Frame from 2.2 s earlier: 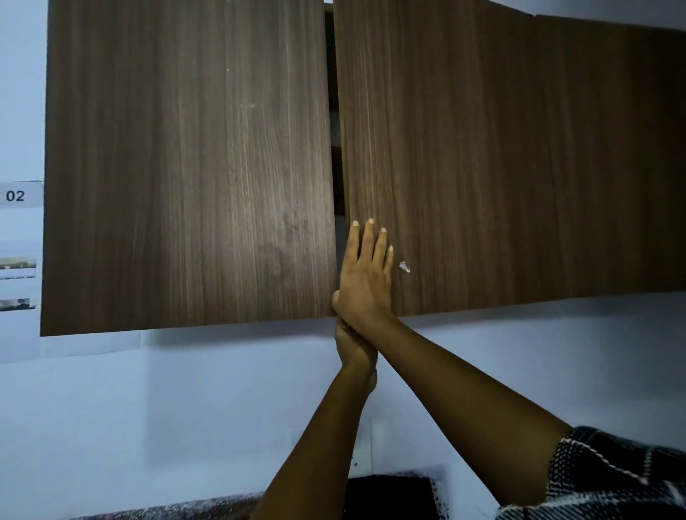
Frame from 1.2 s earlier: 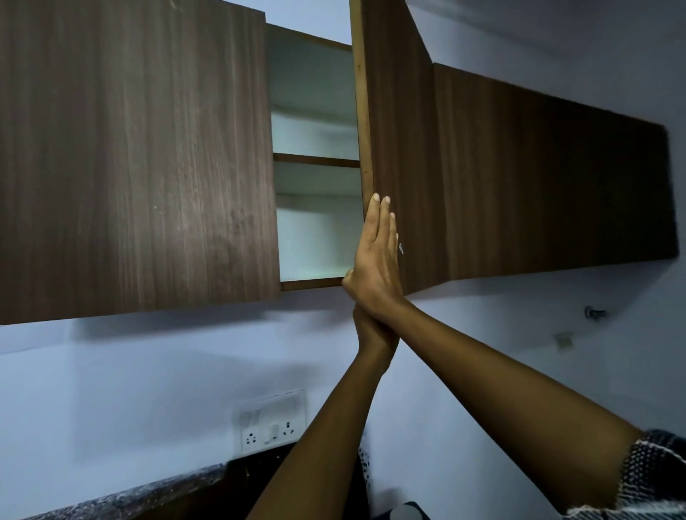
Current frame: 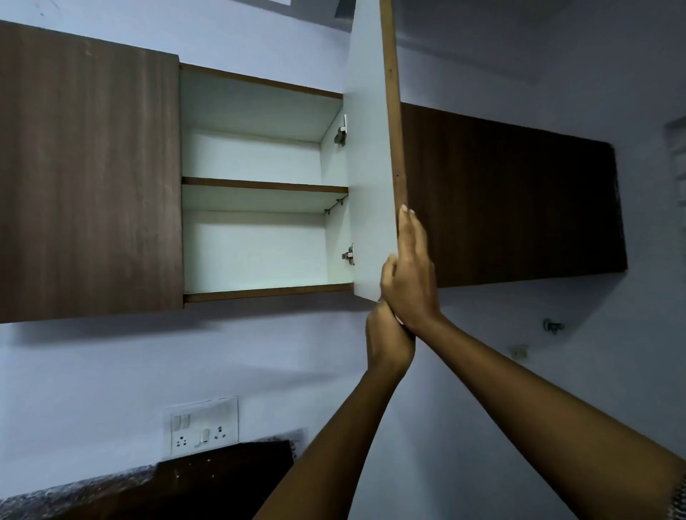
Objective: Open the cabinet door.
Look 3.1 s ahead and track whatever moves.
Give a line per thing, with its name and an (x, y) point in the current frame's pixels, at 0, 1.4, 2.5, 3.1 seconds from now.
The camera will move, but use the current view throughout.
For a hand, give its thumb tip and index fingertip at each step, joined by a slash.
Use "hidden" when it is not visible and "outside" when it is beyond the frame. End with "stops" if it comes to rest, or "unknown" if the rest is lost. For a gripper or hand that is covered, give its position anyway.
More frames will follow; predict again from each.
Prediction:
wooden cabinet door, right-hinged: (376, 161) (403, 182) stops
wooden cabinet door, left-hinged: (89, 174) (89, 174) (89, 174) (80, 188)
left hand: (389, 300)/(413, 299) (462, 316)/(445, 283) (152, 323)/(129, 287) (148, 305)/(140, 274)
right hand: (396, 250)/(408, 203) (432, 254)/(431, 218) (164, 269)/(191, 249) (164, 265)/(178, 262)

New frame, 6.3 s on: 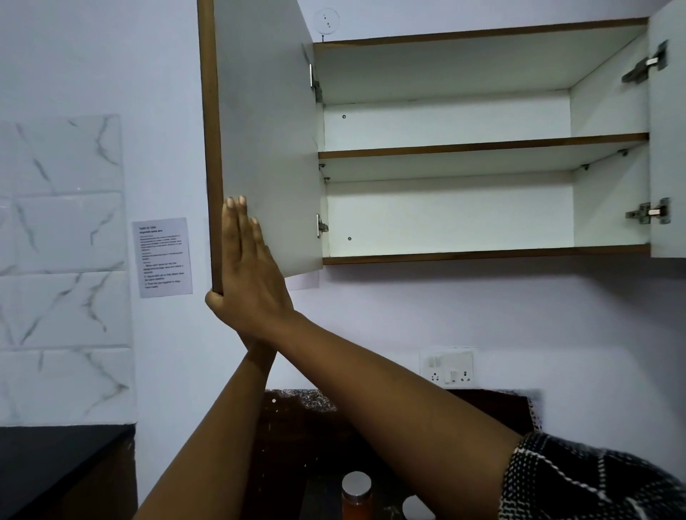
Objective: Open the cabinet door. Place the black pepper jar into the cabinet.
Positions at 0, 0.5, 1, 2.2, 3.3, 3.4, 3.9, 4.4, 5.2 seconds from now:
wooden cabinet door, left-hinged: (264, 134) (262, 247) stops
black pepper jar with silver lid: hidden hidden outside outside outside (568, 518) (563, 488) (581, 476) (575, 479)
right hand: (216, 287)/(232, 205) (268, 289)/(242, 244) (400, 344)/(389, 336) outside outside/(505, 501) (549, 512)/(508, 492) (531, 465)/(502, 452) (528, 449)/(511, 450) (524, 447)/(512, 449)

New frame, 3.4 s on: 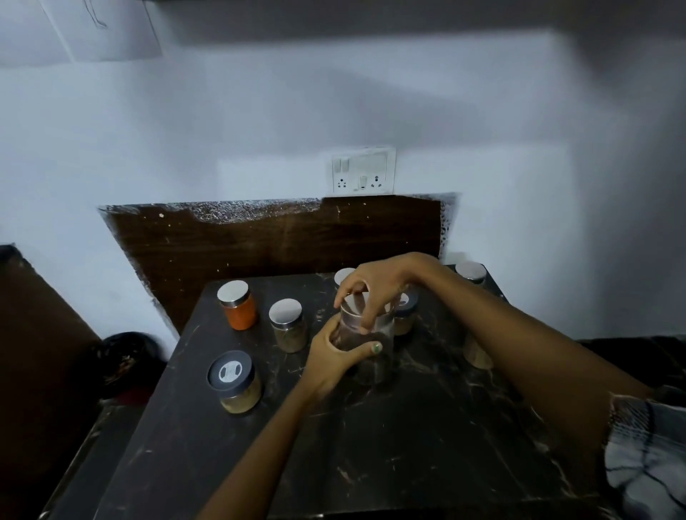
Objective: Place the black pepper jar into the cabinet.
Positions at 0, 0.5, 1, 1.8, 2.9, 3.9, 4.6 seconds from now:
black pepper jar with silver lid: (367, 339) (362, 315) (365, 313) (354, 317) outside outside outside
left hand: (380, 347)/(360, 313) (355, 305)/(361, 303) (351, 285)/(372, 285) (328, 283)/(362, 288) outside outside outside
right hand: (361, 327)/(334, 307) (348, 288)/(332, 271) (338, 275)/(334, 272) (332, 273)/(337, 270) (258, 68)/(269, 7) outside outside

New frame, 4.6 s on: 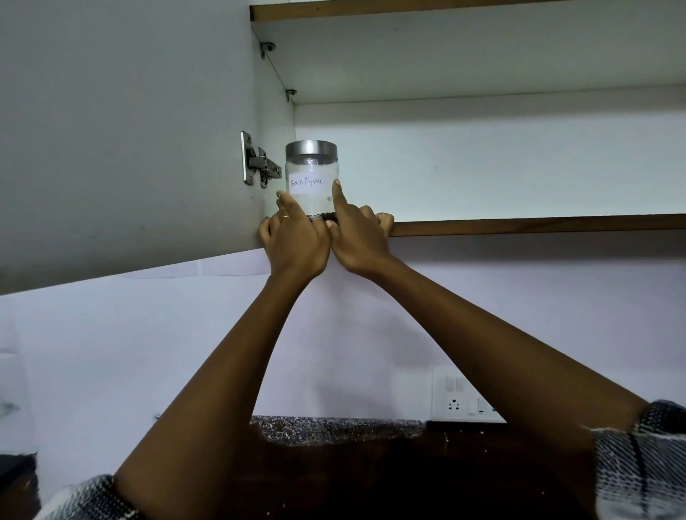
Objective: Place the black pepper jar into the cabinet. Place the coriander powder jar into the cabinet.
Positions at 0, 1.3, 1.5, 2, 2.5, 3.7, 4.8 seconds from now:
left hand: (312, 214)/(276, 188) outside outside outside outside outside outside
right hand: (329, 216)/(337, 175) outside outside outside outside outside outside

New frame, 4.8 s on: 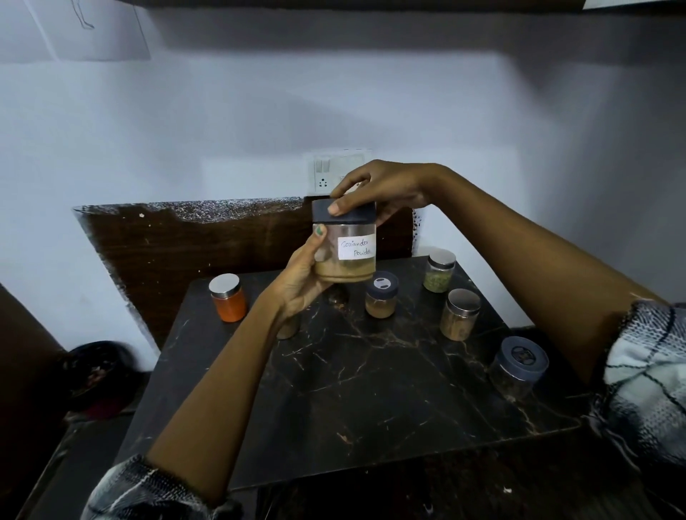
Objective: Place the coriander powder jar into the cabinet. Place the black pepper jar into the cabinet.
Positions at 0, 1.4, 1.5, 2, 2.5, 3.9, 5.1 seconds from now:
coriander powder jar with dark lid: (344, 241) (295, 72) (285, 26) outside outside outside hidden
left hand: (336, 228)/(349, 230) (281, 60)/(300, 75) (271, 17)/(285, 33) outside outside outside (429, 218)/(431, 196)
right hand: (333, 211)/(334, 205) (304, 22)/(299, 55) outside/(291, 8) outside outside outside (454, 157)/(442, 164)

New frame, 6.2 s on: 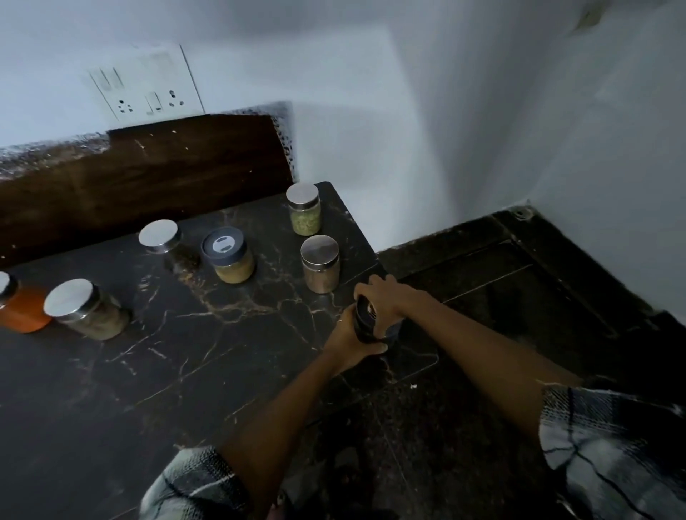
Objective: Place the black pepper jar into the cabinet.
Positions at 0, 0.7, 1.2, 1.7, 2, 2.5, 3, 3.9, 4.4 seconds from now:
black pepper jar with dark lid: (376, 321) (187, 255) outside outside outside outside outside hidden hidden
left hand: (385, 348)/(359, 303) (223, 261)/(204, 229) (10, 210)/(63, 197) outside/(18, 155) outside/(46, 138) outside/(32, 134) outside unknown
right hand: (377, 337)/(357, 297) (163, 250)/(175, 200) outside outside outside outside outside unknown

